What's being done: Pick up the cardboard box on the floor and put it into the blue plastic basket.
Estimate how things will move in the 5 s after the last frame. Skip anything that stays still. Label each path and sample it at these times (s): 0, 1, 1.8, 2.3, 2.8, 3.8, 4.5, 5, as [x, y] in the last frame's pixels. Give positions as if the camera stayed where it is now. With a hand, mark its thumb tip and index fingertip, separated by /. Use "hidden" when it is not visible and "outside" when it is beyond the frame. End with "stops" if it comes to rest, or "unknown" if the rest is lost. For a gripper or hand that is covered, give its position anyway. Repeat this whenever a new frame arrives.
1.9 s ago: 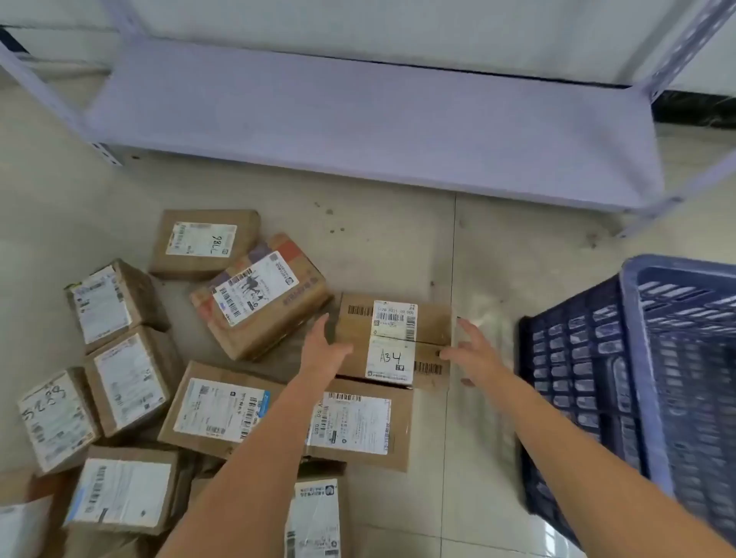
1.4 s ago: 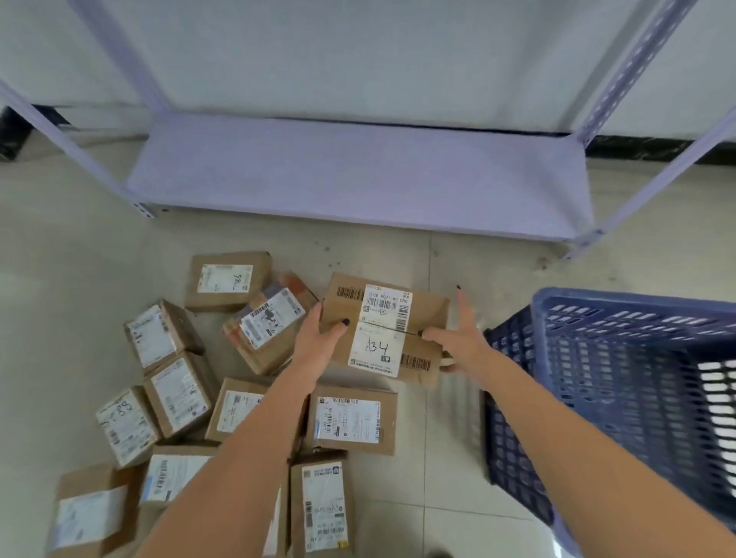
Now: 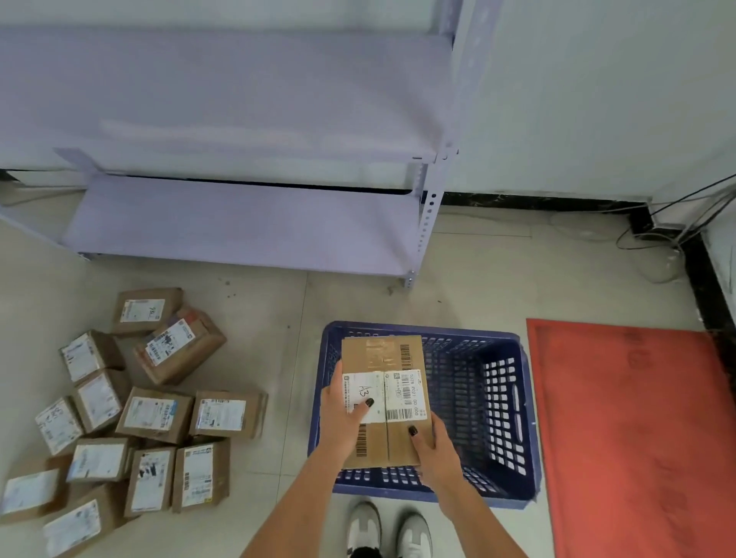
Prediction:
cardboard box marked 134: [385, 399] [365, 381] [361, 387] stops
cardboard box with orange and purple tape: [177, 345] [177, 345] [177, 345] [177, 345] [177, 345] [173, 344] [75, 343] [131, 381]
left hand: [371, 398]/[342, 359] [349, 388]/[337, 363] [348, 385]/[329, 358] [208, 340]/[181, 299] outside [155, 362]/[152, 364] [14, 354]/[14, 308] [45, 340]/[76, 271]
right hand: [411, 428]/[425, 409] [377, 396]/[392, 372] [373, 388]/[394, 366] [237, 344]/[280, 289] [27, 374]/[93, 325] [183, 349]/[199, 334] [97, 380]/[150, 301] [151, 449]/[232, 407]

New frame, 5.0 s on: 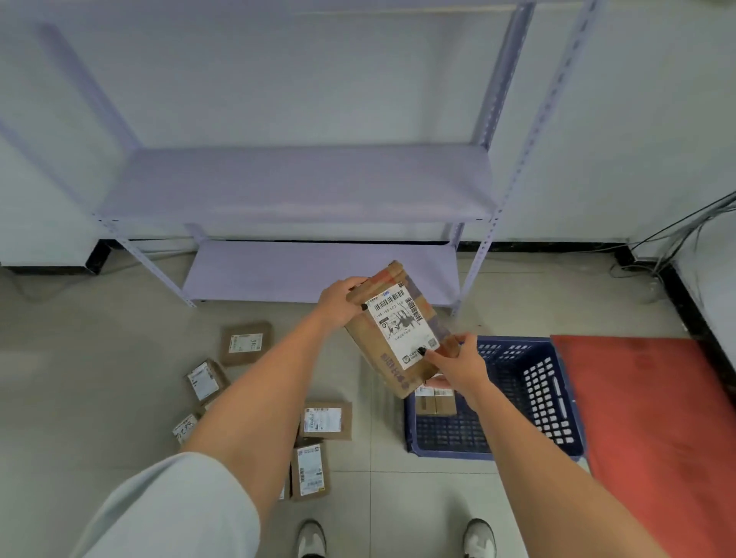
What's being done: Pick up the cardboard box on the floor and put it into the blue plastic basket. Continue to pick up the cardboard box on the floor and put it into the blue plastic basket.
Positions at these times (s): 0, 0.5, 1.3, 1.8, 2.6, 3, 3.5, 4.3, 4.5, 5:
cardboard box with orange and purple tape: [399, 327] [494, 336] [479, 362] [451, 383] [441, 376] stops
left hand: [368, 307]/[368, 279] [473, 311]/[463, 273] [466, 364]/[448, 344] [436, 391]/[427, 369] [433, 385]/[423, 366] [439, 382]/[423, 368] [341, 384]/[328, 365] [257, 424]/[256, 416] [248, 426]/[242, 412] [250, 419]/[243, 406]
right hand: [421, 352]/[446, 337] [508, 370]/[516, 354] [490, 373]/[506, 355] [463, 398]/[473, 379] [454, 393]/[469, 379] [453, 383]/[456, 364] [378, 376]/[388, 349] [284, 430]/[297, 416] [284, 427]/[299, 408] [283, 418]/[293, 400]

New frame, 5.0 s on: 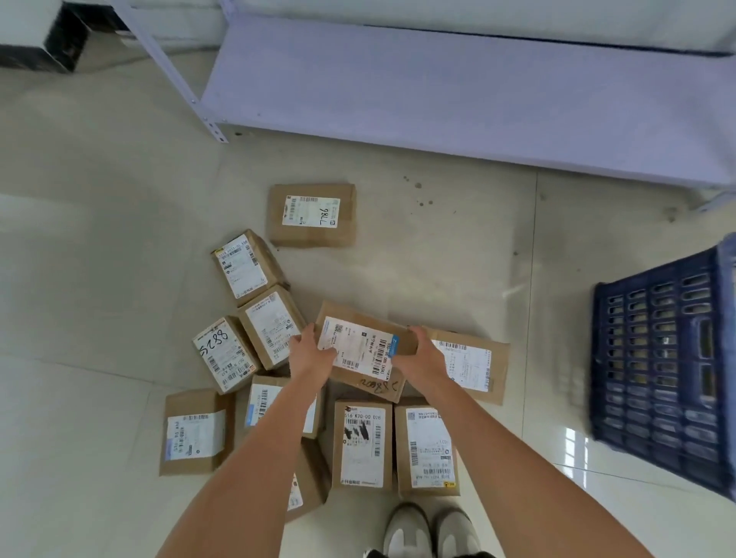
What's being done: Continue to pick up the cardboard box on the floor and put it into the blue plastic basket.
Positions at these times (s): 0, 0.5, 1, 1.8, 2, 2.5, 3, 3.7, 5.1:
cardboard box with blue-tabbed label and handwriting: [360, 351] [423, 289] outside outside outside outside outside outside outside
left hand: [328, 351]/[313, 323] [363, 226]/[353, 161] outside outside outside outside outside outside [420, 400]/[406, 356]
right hand: [393, 361]/[408, 327] [460, 330]/[499, 303] outside outside outside outside outside outside [518, 389]/[528, 352]

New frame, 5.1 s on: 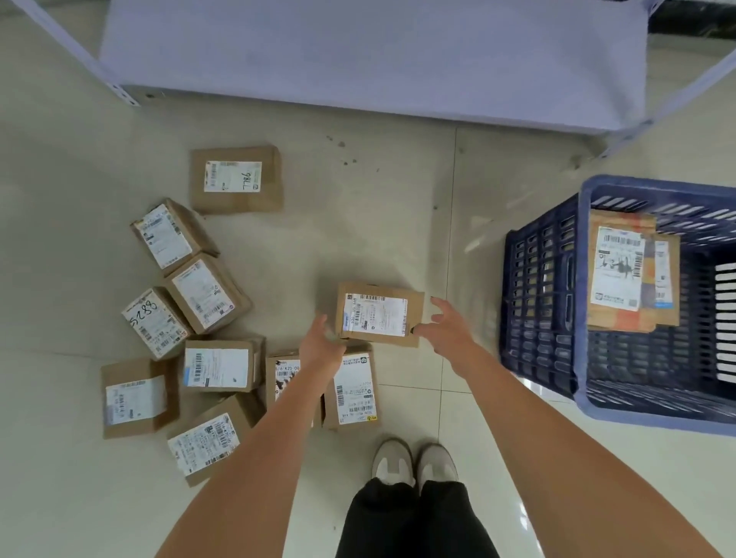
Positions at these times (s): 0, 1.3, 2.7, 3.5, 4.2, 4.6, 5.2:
cardboard box with large white label: [378, 314] [609, 196] outside [693, 270] stops
left hand: [332, 347]/[322, 309] [586, 180]/[615, 71] outside [690, 283]/[664, 248] [710, 278]/[688, 244] [707, 260]/[664, 236] [352, 342]/[335, 302]
right hand: [414, 329]/[429, 296] [638, 252]/[652, 225] outside [686, 288]/[711, 263] [704, 292]/outside outside [419, 340]/[435, 284]

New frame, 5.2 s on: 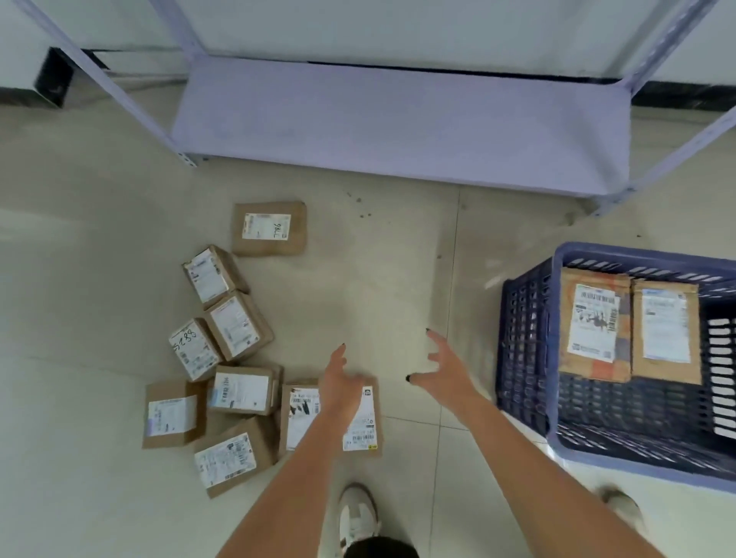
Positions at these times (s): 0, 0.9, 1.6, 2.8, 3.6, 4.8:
small cardboard box with yellow-cornered label: [361, 418] [360, 415] [408, 343] outside [701, 333] [709, 335]
left hand: [352, 376]/[341, 341] [350, 427]/[335, 399] [385, 352]/[376, 303] outside [715, 350]/[687, 325] [687, 317]/[649, 291]
right hand: [407, 377]/[424, 329] [360, 425]/[381, 395] [418, 358]/[463, 298] outside [711, 343]/[705, 321] [702, 331]/[696, 286]

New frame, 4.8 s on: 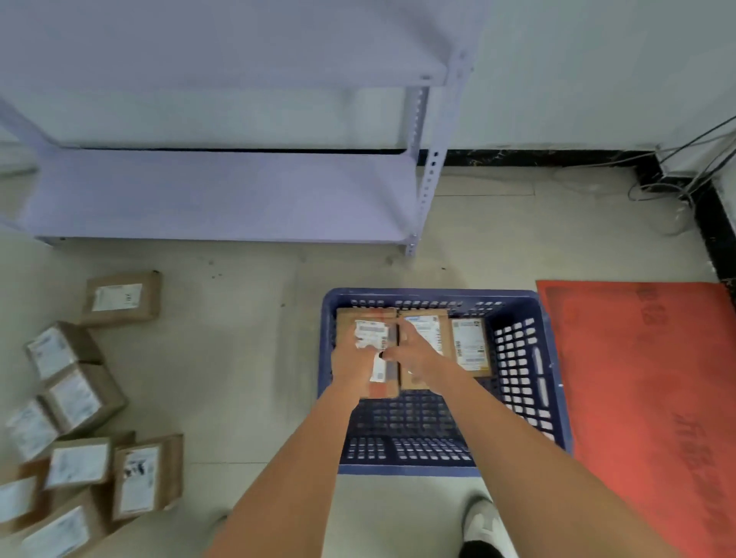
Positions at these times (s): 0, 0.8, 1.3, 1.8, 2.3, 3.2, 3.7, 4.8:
small cardboard box with black-scribbled label: [143, 479] [143, 479] [147, 476] [151, 448] [192, 337] [496, 346] [487, 350] [480, 339]
left hand: [370, 344]/[358, 326] [82, 489]/[89, 464] [135, 487]/[124, 473] [131, 463]/[132, 442] [184, 357]/[165, 321] [500, 360]/[472, 323] [485, 357]/[461, 332] [472, 338]/[458, 317]
right hand: [379, 354]/[394, 317] [111, 473]/[146, 436] [142, 485]/[177, 441] [142, 461]/[174, 417] [191, 351]/[225, 302] [506, 357]/[520, 315] [495, 346]/[502, 325] [483, 341]/[500, 314]

